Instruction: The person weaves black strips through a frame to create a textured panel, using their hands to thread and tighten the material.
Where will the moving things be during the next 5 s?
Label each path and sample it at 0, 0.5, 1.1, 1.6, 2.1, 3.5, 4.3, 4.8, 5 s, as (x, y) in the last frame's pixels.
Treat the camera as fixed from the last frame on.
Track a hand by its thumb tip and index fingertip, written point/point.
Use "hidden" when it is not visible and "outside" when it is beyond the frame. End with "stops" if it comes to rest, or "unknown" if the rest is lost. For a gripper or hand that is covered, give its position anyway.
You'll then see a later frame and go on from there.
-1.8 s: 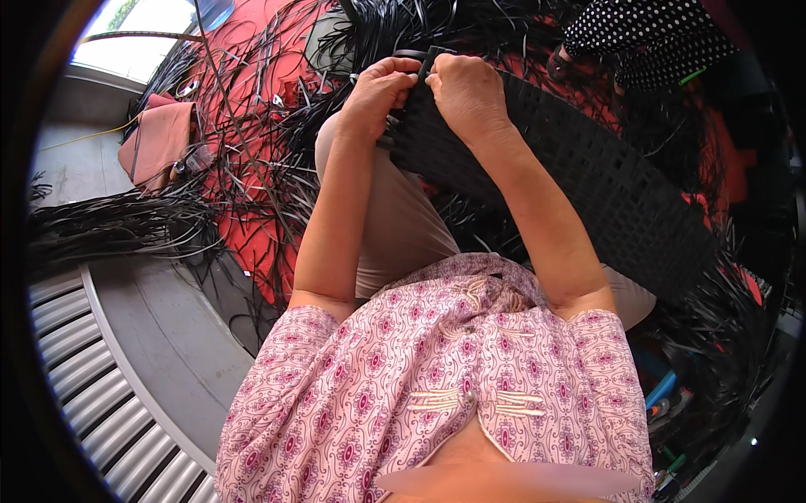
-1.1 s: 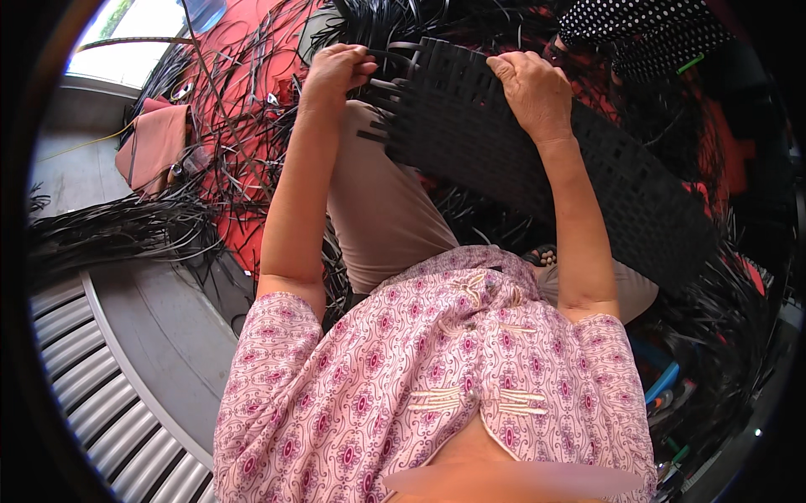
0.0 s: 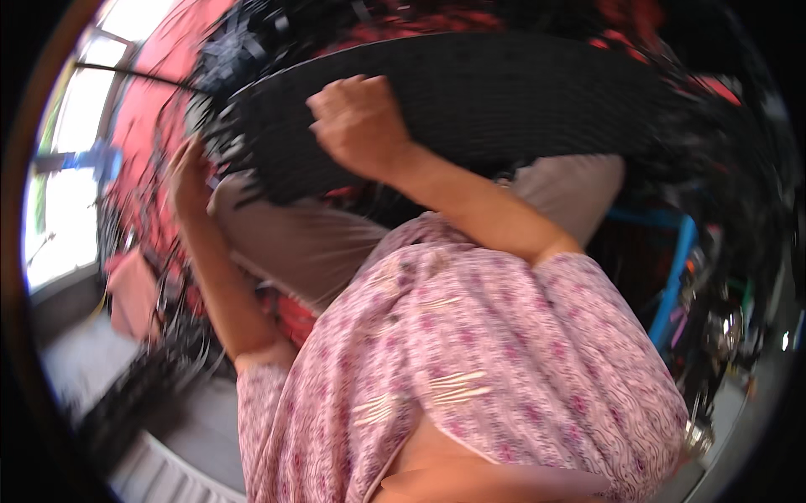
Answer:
black woven panel: (447, 103) (420, 108) (422, 105) (442, 107) (458, 107) (457, 84) (464, 102) (481, 118) (478, 113)
left hand: (195, 141)/(200, 139) (206, 131)/(208, 133) (212, 158)/(205, 155) (335, 120)/(327, 99) (339, 123)/(335, 97) (299, 79)/(302, 57) (543, 118)/(549, 97) (566, 155)/(578, 130) (568, 153)/(577, 126)
right hand: (318, 129)/(316, 113) (322, 134)/(319, 104) (334, 138)/(336, 96) (380, 117)/(393, 75) (429, 110)/(445, 81) (450, 89)/(474, 66) (612, 146)/(596, 152) (629, 159)/(614, 167) (625, 151)/(620, 155)

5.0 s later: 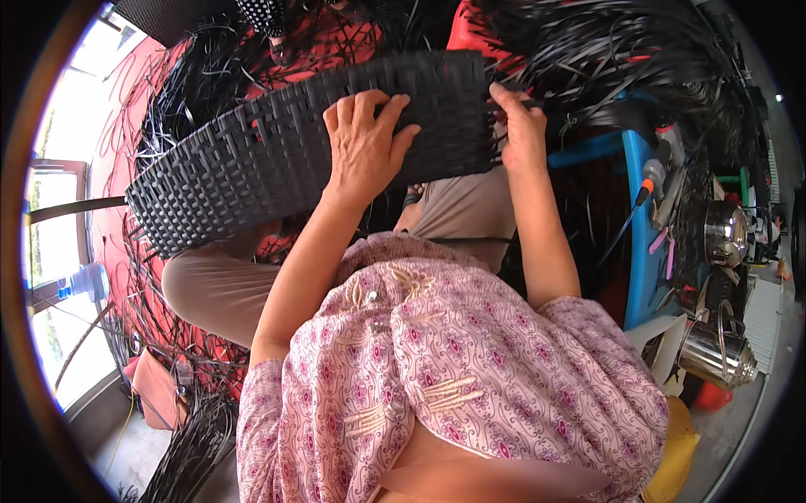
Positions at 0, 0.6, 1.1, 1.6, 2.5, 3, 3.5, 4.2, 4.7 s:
black woven panel: (306, 141) (295, 147) (281, 158) (282, 160) (263, 165) (270, 166) (257, 170) (270, 163) (272, 165)
left hand: (413, 130)/(406, 98) (419, 126)/(407, 89) (363, 147)/(337, 115) (284, 163)/(250, 143) (180, 186)/(158, 175) (154, 193)/(149, 161) (149, 183)/(148, 165) (185, 168)/(178, 141) (185, 158)/(181, 132)
right hand: (497, 92)/(496, 99) (512, 94)/(513, 87) (433, 80)/(430, 46) (443, 70)/(435, 50) (436, 60)/(443, 53) (442, 76)/(442, 48) (453, 67)/(453, 49) (441, 70)/(439, 48) (427, 71)/(433, 52)

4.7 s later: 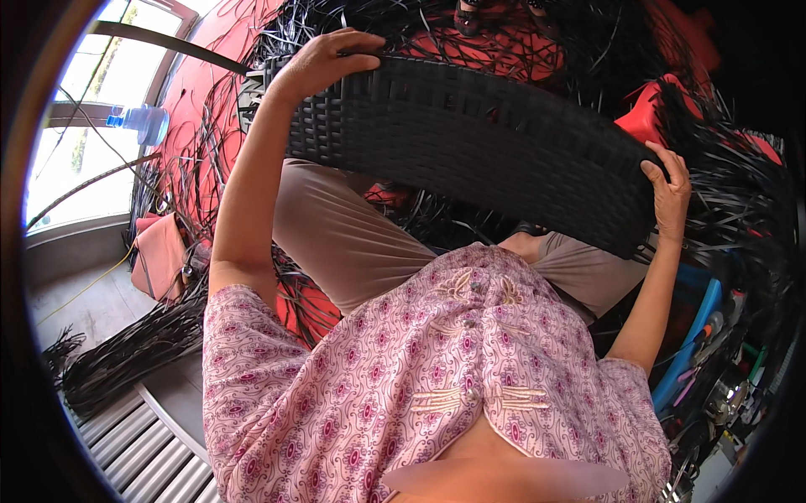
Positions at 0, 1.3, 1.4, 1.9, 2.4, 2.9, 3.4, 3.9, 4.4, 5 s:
black woven panel: (479, 145) (496, 148) (496, 147) (501, 144) (510, 142) (563, 155) (541, 120) (512, 114) stops
left hand: (379, 71)/(386, 42) (488, 93)/(498, 62) (502, 100)/(515, 65) (519, 97)/(530, 78) (579, 116)/(585, 78) (598, 120)/(609, 108) (573, 56)/(574, 46) (558, 40)/(557, 29) (557, 42)/(556, 31) (561, 48)/(561, 38)
right hand: (642, 161)/(650, 145) (639, 155)/(647, 143) (639, 155)/(646, 143) (638, 154)/(644, 144) (641, 167)/(649, 143) (655, 159)/(672, 147) (628, 287)/(629, 285) (609, 291)/(608, 292) (600, 292)/(603, 292) (596, 296)/(599, 296)

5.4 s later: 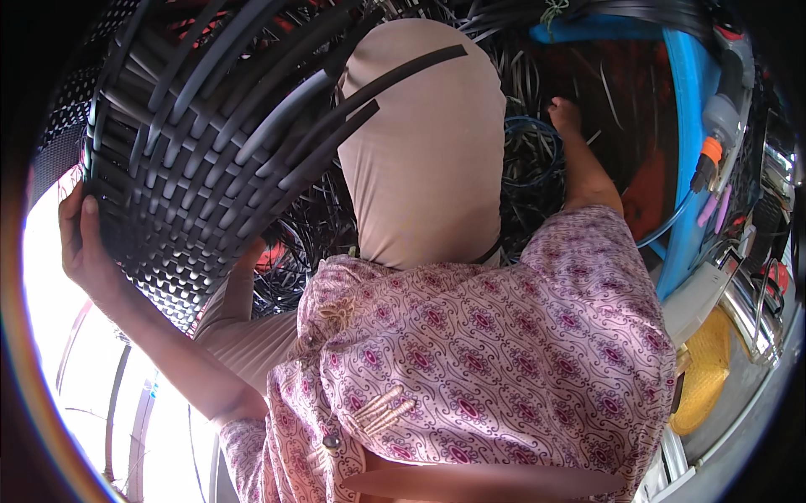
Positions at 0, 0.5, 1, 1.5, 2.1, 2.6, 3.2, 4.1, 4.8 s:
black woven panel: (164, 224) (166, 227) (180, 253) (210, 256) (238, 239) stops
black plastic weaving strip: hidden hidden (559, 100) (555, 107) (367, 222) (398, 209) (332, 236) (343, 225) (356, 146)
left hand: (85, 202)/(82, 182) (87, 199)/(84, 178) (111, 206)/(103, 187) (182, 211)/(169, 203) (374, 246)/(349, 195) (318, 274)/(314, 271) (288, 254)/(294, 248) (320, 231)/(320, 215) (336, 173)/(338, 148)
right hand: (547, 105)/(553, 99) (546, 107)/(551, 104) (556, 108)/(559, 107) (561, 115)/(563, 114) (390, 225)/(379, 206) (495, 189)/(484, 161) (370, 225)/(362, 220) (371, 228)/(358, 220) (382, 146)/(382, 141)

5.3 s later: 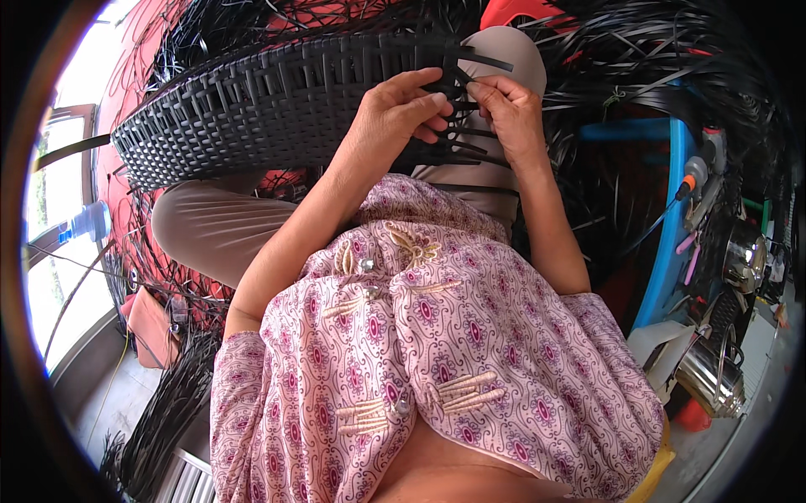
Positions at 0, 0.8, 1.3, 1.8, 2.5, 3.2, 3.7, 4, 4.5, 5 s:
black woven panel: (283, 107) (266, 109) (272, 107) (272, 105) (273, 107) (257, 114) (261, 111) stops
black plastic weaving strip: (458, 88) (447, 99) (451, 98) (448, 91) (430, 80) (379, 82) (385, 73) (385, 74) (383, 73) (378, 72)
left hand: (441, 96)/(439, 75) (434, 108)/(425, 82) (440, 98)/(436, 78) (441, 108)/(429, 75) (409, 77)/(403, 79) (352, 83)/(356, 73) (375, 72)/(356, 71) (370, 73)/(358, 71) (367, 73)/(358, 70) (364, 76)/(361, 64)
right hand: (471, 84)/(467, 86) (457, 87)/(453, 91) (456, 89)/(453, 92) (459, 83)/(455, 83) (451, 77)/(464, 66) (400, 81)/(404, 80) (396, 72)/(405, 77) (393, 71)/(401, 76) (390, 71)/(399, 73) (388, 71)/(394, 70)

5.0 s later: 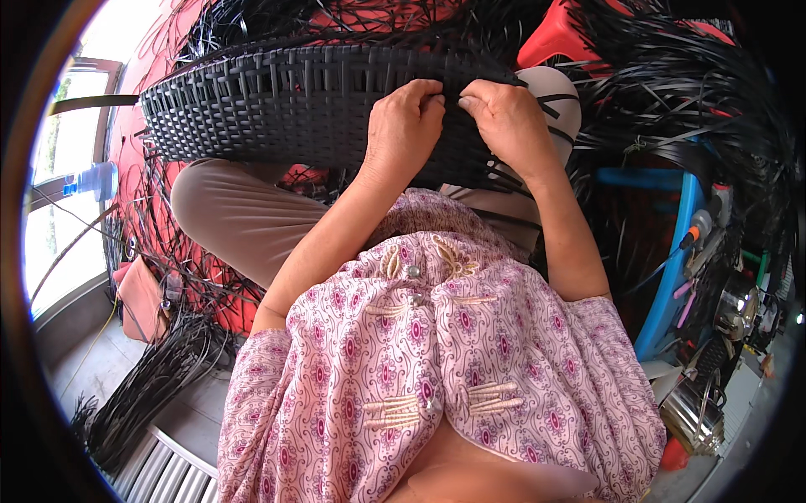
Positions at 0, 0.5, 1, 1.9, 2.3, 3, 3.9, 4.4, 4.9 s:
black plastic weaving strip: (451, 99) (454, 97) (425, 113) (439, 111) (433, 107) (442, 106) (439, 106) (431, 106) (424, 101)
left hand: (437, 100)/(434, 87) (445, 103)/(440, 90) (404, 117)/(397, 120) (420, 103)/(402, 95) (417, 100)/(402, 96) (428, 99)/(413, 95) (424, 100)/(408, 91) (415, 97)/(408, 92) (415, 98)/(410, 95)
right hand: (462, 101)/(466, 100) (464, 96)/(471, 100) (462, 110)/(476, 86) (450, 115)/(459, 118) (445, 109)/(455, 114) (452, 107)/(461, 112) (452, 110)/(459, 112) (443, 107)/(452, 111) (432, 100)/(446, 106)

